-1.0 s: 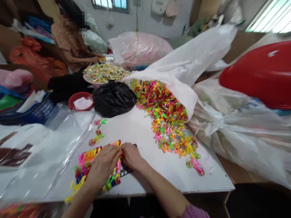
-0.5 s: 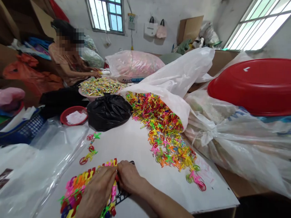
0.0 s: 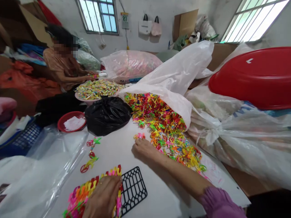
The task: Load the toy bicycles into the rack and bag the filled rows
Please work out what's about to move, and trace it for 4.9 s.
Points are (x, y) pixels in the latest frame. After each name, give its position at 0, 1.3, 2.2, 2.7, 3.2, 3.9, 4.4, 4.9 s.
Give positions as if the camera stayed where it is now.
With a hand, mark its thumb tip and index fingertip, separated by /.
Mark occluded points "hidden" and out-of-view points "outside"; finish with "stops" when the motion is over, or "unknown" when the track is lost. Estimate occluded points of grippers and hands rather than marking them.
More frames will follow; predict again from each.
black plastic grid rack: (111, 195) (111, 195) (111, 195) (111, 195) (103, 199) (105, 194) stops
pink and orange toy bicycle: (140, 137) (123, 181) (130, 183) (120, 199) (139, 165) (146, 158) stops
left hand: (119, 185)/(122, 179) (135, 181)/(131, 176) (118, 204)/(121, 194) (124, 202)/(123, 192) (119, 205)/(121, 191) (116, 207)/(119, 197) stops
right hand: (138, 147)/(138, 146) (129, 196)/(130, 193) (124, 192)/(121, 189) (126, 198)/(122, 196) (134, 176)/(136, 180) (123, 197)/(124, 197) (126, 193)/(122, 192) (126, 200)/(125, 199)

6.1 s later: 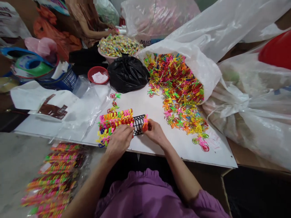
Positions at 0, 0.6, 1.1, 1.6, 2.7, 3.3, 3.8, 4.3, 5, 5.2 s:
pink and orange toy bicycle: (145, 123) (137, 132) (137, 128) (133, 127) hidden hidden hidden hidden hidden hidden
green toy bicycle with red wheels: (153, 92) (153, 92) (153, 92) (153, 92) (138, 115) (135, 112) stops
yellow toy bicycle with red wheels: hidden hidden hidden hidden (155, 89) (155, 89) (145, 103) (149, 107) (140, 131) (136, 128)
left hand: (133, 132)/(136, 130) (139, 137)/(138, 129) (136, 133)/(138, 130) (133, 132)/(136, 130) (138, 117)/(139, 111) (136, 119)/(139, 115) (136, 117)/(138, 115) (135, 115)/(136, 117) (138, 123)/(138, 118) (140, 133)/(141, 129)
right hand: (144, 128)/(144, 128) (138, 138)/(136, 135) (137, 135)/(136, 135) (146, 116)/(145, 116) (140, 121)/(137, 120) (145, 111)/(143, 110) (151, 105)/(149, 104) (148, 112)/(147, 112) (140, 136)/(137, 134) (138, 135)/(136, 133)

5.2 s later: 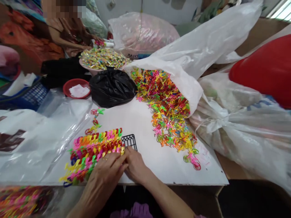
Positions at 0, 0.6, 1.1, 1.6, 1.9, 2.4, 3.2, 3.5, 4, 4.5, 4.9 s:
yellow toy bicycle with red wheels: (122, 150) (121, 157) (121, 157) (121, 157) (121, 157) hidden hidden hidden hidden hidden hidden
pink and green toy bicycle: hidden hidden (103, 123) (103, 123) (103, 123) (103, 123) (103, 123) (97, 125) (126, 124) (130, 122) (136, 141)
orange and yellow toy bicycle: hidden hidden hidden hidden (122, 123) (125, 121) (117, 137) (112, 133) stops
right hand: (124, 159)/(122, 157) (158, 105)/(157, 104) (142, 134)/(140, 126) (142, 110)/(141, 111) (131, 127)/(128, 127) (129, 129)/(130, 130) (124, 145)/(123, 145) (104, 124)/(102, 123) (129, 121)/(125, 120) (136, 121)/(138, 120) (125, 150)/(127, 151)

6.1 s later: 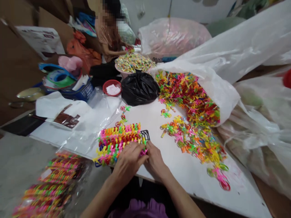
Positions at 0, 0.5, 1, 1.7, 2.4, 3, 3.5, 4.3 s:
green toy bicycle with red and pink wheels: (125, 108) (125, 107) (144, 118) (131, 109) stops
green and yellow toy bicycle: (166, 113) (166, 113) (166, 113) (166, 113) (165, 114) (153, 128) (162, 135) (152, 135)
left hand: (146, 152)/(146, 146) (142, 156)/(147, 153) (139, 158)/(147, 150) (144, 161)/(150, 158) (146, 129)/(146, 126) (160, 132)/(158, 129) (147, 140)/(148, 135) (156, 143)/(157, 140)
right hand: (143, 151)/(141, 150) (133, 113)/(129, 113) (145, 120)/(144, 120) (171, 111)/(167, 110) (171, 115)/(170, 113) (155, 138)/(158, 137) (153, 141)/(151, 141) (152, 143)/(150, 142)

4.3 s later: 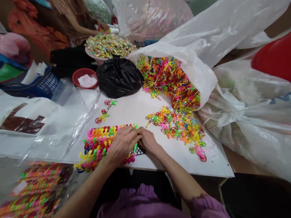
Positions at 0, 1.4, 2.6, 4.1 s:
yellow and green toy bicycle: hidden (146, 141) (138, 148) hidden
left hand: (140, 136)/(141, 133) (132, 134)/(135, 132) (137, 156)/(138, 149) (135, 135)/(139, 133)
right hand: (138, 136)/(136, 135) (139, 146)/(139, 144) (138, 152)/(136, 151) (142, 137)/(141, 137)

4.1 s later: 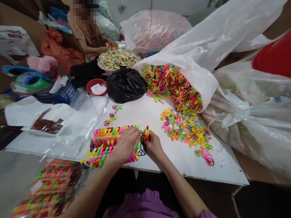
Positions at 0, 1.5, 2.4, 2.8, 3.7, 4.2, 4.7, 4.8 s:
orange toy bicycle with yellow wheels: hidden hidden (167, 112) (166, 111) (155, 115) (152, 126) (155, 134) (150, 141)
right hand: (146, 136)/(145, 135) (155, 119)/(150, 119) (145, 124)/(144, 122) (170, 113)/(167, 114) (161, 119)/(161, 115) (147, 130)/(150, 130) (145, 140)/(146, 138) (144, 143)/(144, 141)

